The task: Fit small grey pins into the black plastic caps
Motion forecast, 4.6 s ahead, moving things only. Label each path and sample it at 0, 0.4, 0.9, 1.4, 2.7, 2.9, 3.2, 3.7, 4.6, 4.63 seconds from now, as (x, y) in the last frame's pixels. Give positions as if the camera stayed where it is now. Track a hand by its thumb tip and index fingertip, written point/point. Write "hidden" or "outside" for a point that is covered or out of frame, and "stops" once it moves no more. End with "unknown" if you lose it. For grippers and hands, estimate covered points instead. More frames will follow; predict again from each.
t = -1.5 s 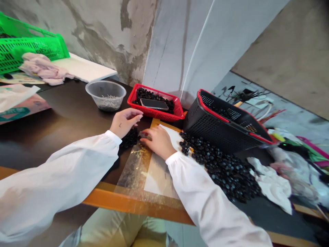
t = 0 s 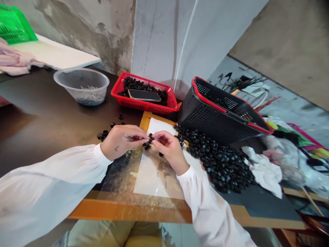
small black plastic insert: (152, 139) (152, 139) (172, 128) (165, 131) (156, 138) (156, 138) (155, 138) (155, 138) hidden hidden
round black plastic cap: (150, 138) (151, 139) (157, 141) (157, 138) (153, 138) (154, 137) (153, 137) (153, 138) stops
left hand: (147, 140)/(149, 140) (148, 138)/(151, 138) (162, 147)/(163, 140) (158, 139)/(156, 133) (157, 140)/(152, 135) (156, 140)/(152, 135) (155, 139)/(151, 134) (153, 139)/(153, 134) (161, 152)/(165, 126) (161, 150)/(165, 127)
right hand: (151, 143)/(153, 138) (153, 140)/(153, 135) (174, 129)/(172, 126) (166, 132)/(167, 128) (154, 140)/(157, 137) (155, 140)/(157, 136) (155, 140)/(156, 135) (154, 139)/(156, 137) (154, 142)/(151, 136) (154, 142)/(151, 136)

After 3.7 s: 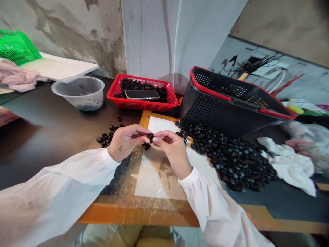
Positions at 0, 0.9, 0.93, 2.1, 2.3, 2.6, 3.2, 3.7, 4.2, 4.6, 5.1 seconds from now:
small grey pin: hidden hidden hidden hidden hidden hidden hidden (160, 161) (155, 134) stops
left hand: (151, 138)/(150, 134) (158, 151)/(161, 123) (158, 149)/(162, 124) (155, 149)/(160, 145) (161, 160)/(163, 158) (164, 161)/(166, 159) (165, 168)/(167, 163) (159, 157)/(159, 159) (152, 136)/(156, 132) (152, 136)/(156, 132) (154, 137)/(154, 134)
right hand: (151, 138)/(154, 136) (151, 141)/(148, 135) (151, 141)/(148, 135) (158, 138)/(154, 134) (160, 137)/(157, 135) (162, 135)/(157, 133) (156, 137)/(154, 134) (160, 137)/(161, 133) (155, 140)/(155, 135) (155, 140)/(154, 131) (151, 142)/(157, 139)

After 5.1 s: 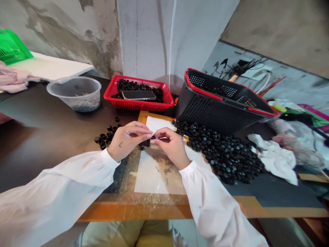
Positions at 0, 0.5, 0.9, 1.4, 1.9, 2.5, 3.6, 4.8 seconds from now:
small black plastic insert: (153, 138) (154, 136) (154, 137) (157, 133) (160, 131) (152, 136) (151, 139) hidden
round black plastic cap: hidden hidden hidden hidden hidden (147, 135) (149, 138) (150, 146)
left hand: (152, 135)/(152, 133) (151, 135)/(151, 134) (152, 135)/(154, 134) (148, 130)/(156, 123) (125, 127)/(116, 127) (148, 137)/(149, 132) (149, 141)/(150, 134) (148, 148)/(152, 142)
right hand: (150, 140)/(155, 137) (150, 139)/(154, 136) (152, 138)/(156, 137) (157, 133)/(160, 131) (160, 134)/(162, 131) (151, 139)/(152, 135) (152, 140)/(151, 135) (152, 148)/(149, 138)

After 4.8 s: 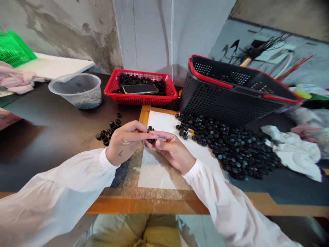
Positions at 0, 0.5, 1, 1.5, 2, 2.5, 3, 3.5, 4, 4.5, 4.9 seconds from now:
small grey pin: hidden hidden hidden hidden hidden hidden hidden (160, 155) (155, 138) (153, 136) hidden
left hand: (149, 143)/(153, 136) (153, 145)/(156, 140) (149, 141)/(156, 136) (150, 141)/(155, 136) (149, 139)/(153, 136) (142, 125)/(147, 122) (152, 147)/(155, 141) (159, 155)/(160, 154) (153, 139)/(154, 138) (152, 137)/(151, 128) (151, 134)/(152, 125)
right hand: (153, 143)/(151, 133) (151, 145)/(152, 136) (149, 146)/(149, 123) (150, 145)/(148, 129) (149, 143)/(149, 132) (185, 120)/(178, 115) (157, 135)/(156, 132) (161, 135)/(158, 127) (154, 141)/(158, 137) (153, 140)/(153, 136) (154, 137)/(151, 134)

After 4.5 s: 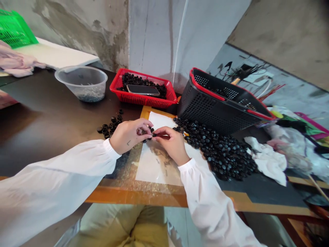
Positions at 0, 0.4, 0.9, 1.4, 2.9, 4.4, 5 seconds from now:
small black plastic insert: (154, 135) (153, 134) (162, 128) (159, 130) (156, 133) (156, 133) hidden
round black plastic cap: hidden hidden hidden (121, 114) (153, 133) (153, 133) (153, 138)
left hand: (152, 135)/(152, 127) (152, 132)/(153, 124) (140, 119)/(134, 114) (124, 117)/(121, 116) (151, 136)/(153, 131) (151, 136)/(154, 129) (153, 140)/(157, 136)
right hand: (153, 138)/(153, 134) (154, 135)/(152, 132) (164, 127)/(162, 126) (159, 130)/(159, 129) (154, 135)/(156, 131) (155, 136)/(159, 123) (152, 144)/(149, 132)

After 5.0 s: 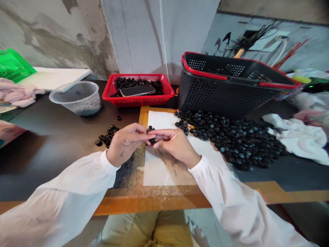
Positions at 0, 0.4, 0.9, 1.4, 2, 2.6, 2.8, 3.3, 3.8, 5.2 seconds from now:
left hand: (151, 142)/(155, 137) (151, 145)/(156, 141) (149, 144)/(155, 138) (149, 140)/(155, 132) (152, 142)/(156, 136) (153, 140)/(150, 138) (152, 140)/(149, 144) (149, 139)/(149, 142) (151, 140)/(149, 124) (157, 152)/(158, 152)
right hand: (153, 146)/(148, 133) (157, 146)/(149, 138) (154, 147)/(149, 135) (151, 141)/(148, 129) (152, 143)/(160, 149) (154, 139)/(156, 146) (154, 142)/(154, 147) (154, 136)/(150, 141) (151, 140)/(149, 133) (155, 134)/(154, 131)

